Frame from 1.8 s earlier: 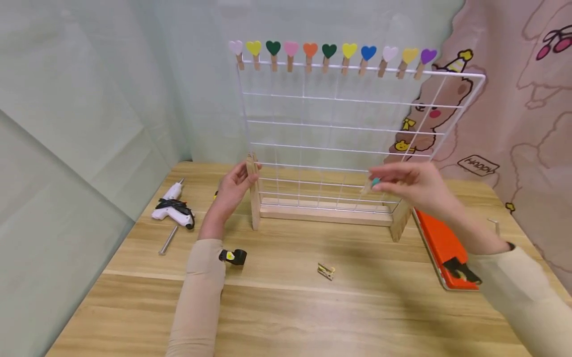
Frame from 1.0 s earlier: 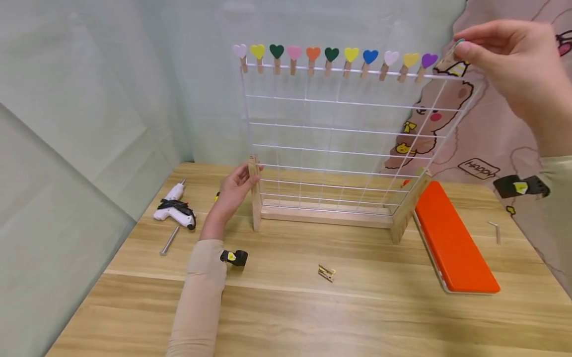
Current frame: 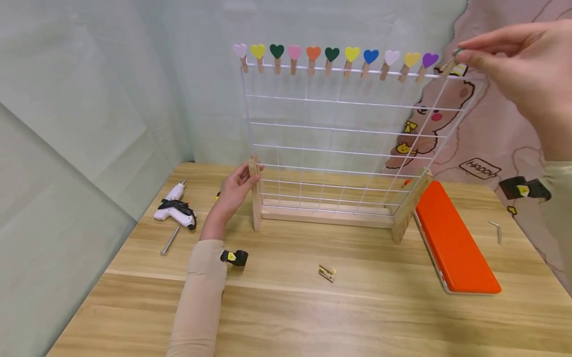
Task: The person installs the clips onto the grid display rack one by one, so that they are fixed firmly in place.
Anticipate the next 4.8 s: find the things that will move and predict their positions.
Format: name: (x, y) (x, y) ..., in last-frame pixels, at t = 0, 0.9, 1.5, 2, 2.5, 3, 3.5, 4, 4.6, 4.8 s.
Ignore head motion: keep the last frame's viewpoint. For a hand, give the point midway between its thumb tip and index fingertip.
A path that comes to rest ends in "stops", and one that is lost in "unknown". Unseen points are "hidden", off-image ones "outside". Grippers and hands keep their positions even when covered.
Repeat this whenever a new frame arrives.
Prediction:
pale yellow heart wooden clip: (328, 270) (328, 270) (328, 270) (328, 270) (328, 270) (334, 268) (333, 271) (338, 257) (369, 211) (392, 170)
right hand: (458, 50) (440, 62) (463, 66) (339, 220) (315, 274) (321, 275) (322, 273) (329, 260) (357, 211) (387, 175)

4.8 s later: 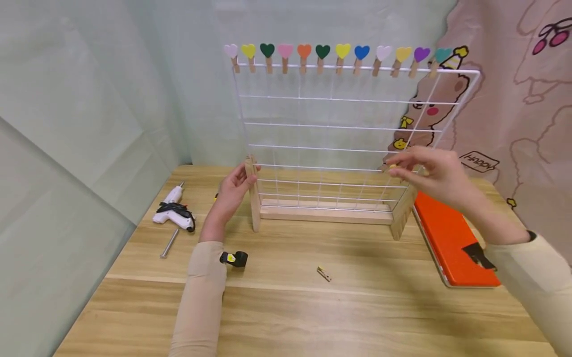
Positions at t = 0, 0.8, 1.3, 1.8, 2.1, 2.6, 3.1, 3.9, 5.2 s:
pale yellow heart wooden clip: (388, 167) (467, 55) (457, 60) stops
yellow heart wooden clip: (324, 275) (324, 275) (324, 275) (324, 275) (324, 275) (324, 275) (324, 275) (317, 272) (357, 229)
right hand: (382, 172) (475, 36) (457, 45) (451, 52) (451, 54) (469, 53) (343, 229) (306, 272) (347, 231)

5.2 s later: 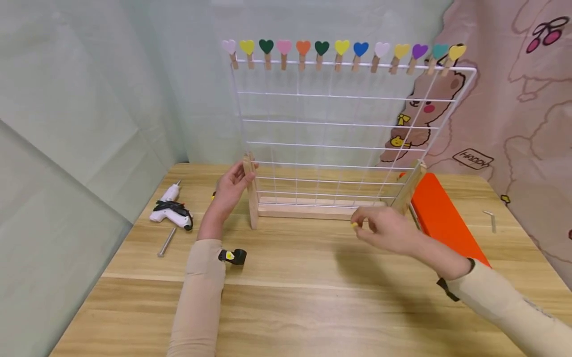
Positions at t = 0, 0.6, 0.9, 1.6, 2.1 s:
yellow heart wooden clip: (356, 225) (502, 73) (502, 44) (479, 55) (476, 59)
right hand: (345, 227) (498, 63) (504, 29) (480, 45) (474, 47)

